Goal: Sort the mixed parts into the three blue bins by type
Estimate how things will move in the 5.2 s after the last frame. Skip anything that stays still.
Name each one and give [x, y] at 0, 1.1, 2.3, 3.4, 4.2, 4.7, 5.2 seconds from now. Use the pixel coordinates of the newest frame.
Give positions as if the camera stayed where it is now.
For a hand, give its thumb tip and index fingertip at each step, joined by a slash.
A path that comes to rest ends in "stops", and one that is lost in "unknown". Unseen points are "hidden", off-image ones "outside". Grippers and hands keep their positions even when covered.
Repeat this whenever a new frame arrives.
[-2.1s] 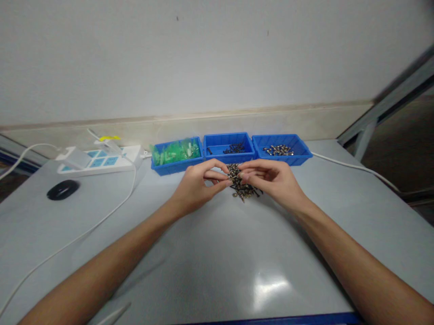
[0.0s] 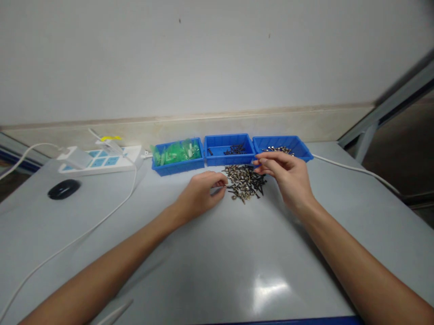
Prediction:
small silver metal part: hidden hidden hidden [250, 169] [263, 155] hidden hidden
left hand: [223, 187]/[226, 189] [228, 183]/[232, 176] [222, 177]/[236, 171] [226, 187]/[228, 189] [231, 190]/[233, 190] [229, 186]/[230, 186] [233, 187]/[224, 182]
right hand: [260, 159]/[256, 157] [249, 170]/[248, 166] [250, 173]/[251, 174] [251, 169]/[247, 171] [265, 154]/[269, 142] [258, 159]/[257, 153] [238, 189]/[234, 185]

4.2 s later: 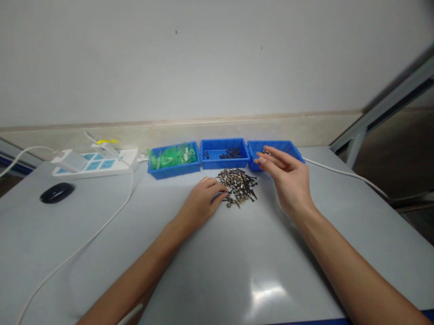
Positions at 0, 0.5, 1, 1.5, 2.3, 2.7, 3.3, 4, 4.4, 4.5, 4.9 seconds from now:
small silver metal part: hidden hidden hidden hidden hidden hidden hidden [230, 185] [250, 164] hidden hidden
left hand: [226, 194]/[228, 193] [224, 189]/[225, 190] [228, 191]/[218, 186] [224, 202]/[226, 203] [224, 194]/[224, 197] [224, 190]/[226, 193] [225, 192]/[226, 193] [225, 188]/[226, 189] [217, 185]/[221, 182] [217, 186]/[223, 182] [221, 189]/[223, 190]
right hand: [259, 159]/[263, 147] [252, 164]/[251, 158] [232, 193]/[228, 189] [262, 157]/[268, 143] [254, 161]/[254, 157] [235, 193]/[230, 188] [267, 154]/[272, 143] [232, 191]/[229, 185] [251, 164]/[253, 158] [263, 156]/[270, 143] [263, 158]/[266, 146]

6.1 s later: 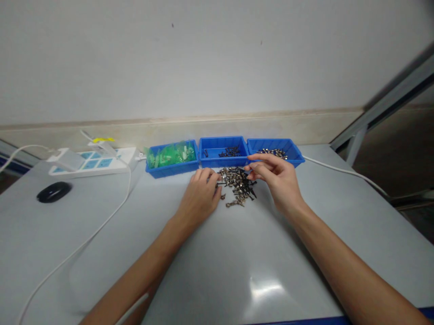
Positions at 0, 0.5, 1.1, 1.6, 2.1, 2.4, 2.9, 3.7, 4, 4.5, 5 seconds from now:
small silver metal part: hidden hidden [221, 184] [230, 184] [254, 158] hidden hidden hidden hidden hidden hidden
small silver metal part: hidden hidden hidden hidden hidden hidden hidden [230, 185] [250, 161] hidden hidden
left hand: [220, 186]/[221, 181] [221, 186]/[220, 185] [219, 193]/[218, 194] [228, 186]/[221, 184] [227, 190]/[232, 189] [226, 186]/[226, 189] [224, 184]/[224, 186] [225, 186]/[224, 185] [225, 187]/[228, 186] [222, 184]/[222, 186] [226, 184]/[226, 185]
right hand: [250, 164]/[248, 159] [244, 174]/[239, 167] [244, 172]/[240, 166] [233, 188]/[229, 184] [255, 159]/[257, 153] [261, 156]/[265, 146] [257, 158]/[258, 151] [233, 191]/[229, 186] [252, 162]/[253, 154] [257, 159]/[256, 151] [231, 191]/[229, 185]

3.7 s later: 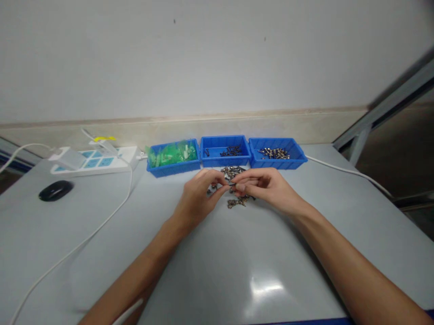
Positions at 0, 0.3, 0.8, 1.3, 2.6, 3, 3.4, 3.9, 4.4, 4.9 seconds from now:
small silver metal part: [232, 184] [251, 161] hidden hidden hidden hidden hidden hidden hidden hidden
small silver metal part: hidden hidden hidden hidden [230, 183] [251, 160] hidden hidden hidden hidden
small silver metal part: hidden hidden hidden hidden hidden hidden hidden [219, 184] [242, 168] [248, 164]
left hand: [226, 186]/[225, 184] [226, 186]/[230, 185] [223, 184]/[223, 186] [228, 184]/[228, 184] [225, 182]/[225, 180] [227, 186]/[228, 173] [212, 182]/[218, 184] [215, 188]/[221, 178] [221, 183]/[226, 171] [223, 194]/[223, 185]
right hand: [235, 191]/[231, 185] [254, 161]/[254, 154] [259, 158]/[258, 150] [233, 190]/[230, 184] [233, 190]/[230, 182] [255, 159]/[252, 158] [260, 158]/[259, 148] [256, 159]/[254, 154] [245, 170]/[242, 166] [249, 167]/[249, 161]

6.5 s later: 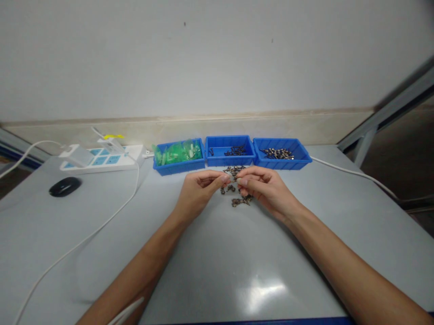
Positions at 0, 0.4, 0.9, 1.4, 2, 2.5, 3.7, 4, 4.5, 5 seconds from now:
blue bin of silver metal parts: [281, 153] [281, 153] [281, 153] [281, 153] [281, 153] [281, 153] [281, 153] [281, 153] [281, 154] [292, 165]
small silver metal part: [235, 180] [242, 178] [242, 174] hidden hidden hidden hidden hidden hidden hidden
black screw: hidden hidden hidden hidden hidden hidden [277, 146] [251, 133] hidden hidden
left hand: [230, 178]/[230, 179] [222, 189]/[227, 187] [226, 188]/[230, 187] [261, 163]/[265, 159] [260, 165]/[265, 157] [257, 174]/[259, 174] [254, 170]/[259, 167] [247, 169]/[246, 175] [259, 171]/[265, 164] [268, 182]/[266, 182]
right hand: [238, 182]/[238, 177] [241, 179]/[243, 174] [243, 174]/[244, 171] [291, 142]/[288, 136] [294, 150]/[288, 148] [274, 150]/[277, 146] [280, 149]/[276, 149] [252, 136]/[252, 130] [285, 166]/[279, 164] [308, 168]/[301, 166]

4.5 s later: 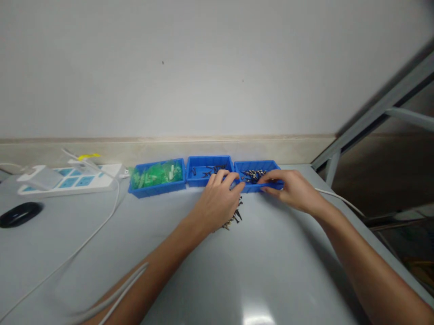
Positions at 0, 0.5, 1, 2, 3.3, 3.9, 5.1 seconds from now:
blue bin of silver metal parts: [259, 176] [269, 188] [270, 189] [268, 188] [267, 186] [268, 184] [264, 184]
black screw: hidden hidden hidden hidden [262, 190] [247, 164] hidden
left hand: [238, 193]/[244, 186] [247, 204]/[245, 204] [246, 204]/[245, 203] [248, 204]/[246, 204] [247, 202]/[245, 205] [247, 202]/[249, 199] [247, 203]/[250, 198]
right hand: [263, 187]/[258, 186] [282, 192]/[276, 190] [282, 185]/[272, 184] [273, 195]/[270, 193] [268, 193]/[260, 192] [246, 165]/[246, 162] [273, 187]/[263, 186]

